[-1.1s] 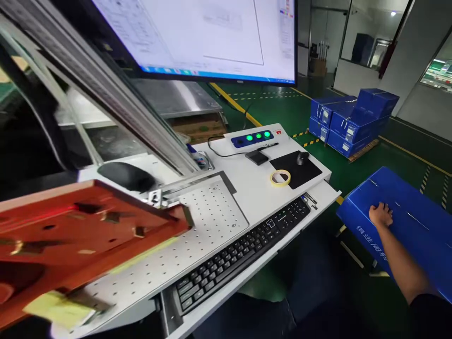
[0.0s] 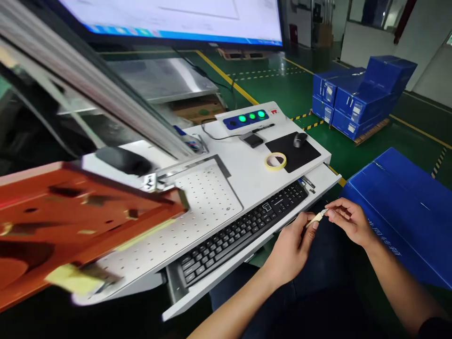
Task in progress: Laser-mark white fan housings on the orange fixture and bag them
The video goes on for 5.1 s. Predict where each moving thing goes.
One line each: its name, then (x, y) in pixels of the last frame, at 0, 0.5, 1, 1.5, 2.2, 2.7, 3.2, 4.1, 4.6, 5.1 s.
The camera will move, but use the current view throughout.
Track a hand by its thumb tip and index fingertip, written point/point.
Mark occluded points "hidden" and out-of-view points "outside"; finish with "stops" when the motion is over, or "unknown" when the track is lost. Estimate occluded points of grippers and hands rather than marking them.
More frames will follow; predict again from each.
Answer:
small cream-handled blade: (318, 218) (353, 205) (359, 176) (363, 161) (365, 160) (363, 161) (373, 159) outside outside outside
left hand: (318, 222)/(319, 226) (351, 209)/(349, 208) (356, 177)/(355, 179) (360, 163)/(361, 164) (363, 159)/(365, 162) (359, 161)/(363, 163) (372, 161)/(369, 163) (376, 217)/(381, 204) stops
right hand: (328, 214)/(326, 209) (362, 202)/(357, 205) (368, 252)/(372, 262) (384, 181)/(376, 180) (378, 157)/(373, 158) (377, 156)/(375, 157) (377, 163)/(373, 162) outside outside outside

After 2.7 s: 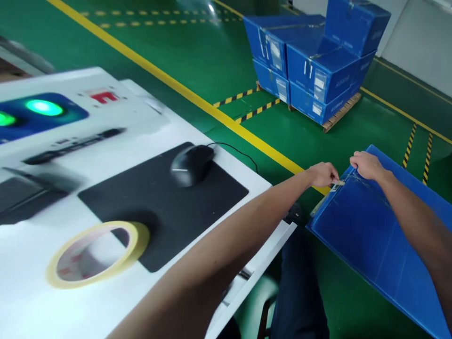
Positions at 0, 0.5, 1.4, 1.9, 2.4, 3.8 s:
small cream-handled blade: (338, 182) (358, 192) outside outside outside (435, 274)
left hand: (332, 183)/(338, 184) (356, 202)/(350, 201) (369, 291)/(373, 263) (368, 288)/(372, 261) (367, 286)/(370, 258) (430, 279)/(426, 264)
right hand: (359, 166)/(355, 169) (365, 202)/(357, 196) outside outside outside outside

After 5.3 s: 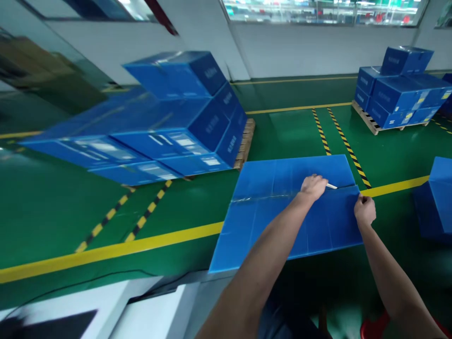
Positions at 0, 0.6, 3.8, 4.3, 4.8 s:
small cream-handled blade: (331, 186) (258, 195) hidden hidden hidden
blue corrugated plastic box: (291, 211) (291, 211) (296, 229) (293, 228) (297, 235)
left hand: (321, 184)/(325, 187) (243, 193)/(252, 195) unknown
right hand: (361, 195)/(361, 199) (361, 195)/(361, 197) (323, 212)/(328, 195) (323, 198)/(324, 188) (319, 212)/(324, 202)

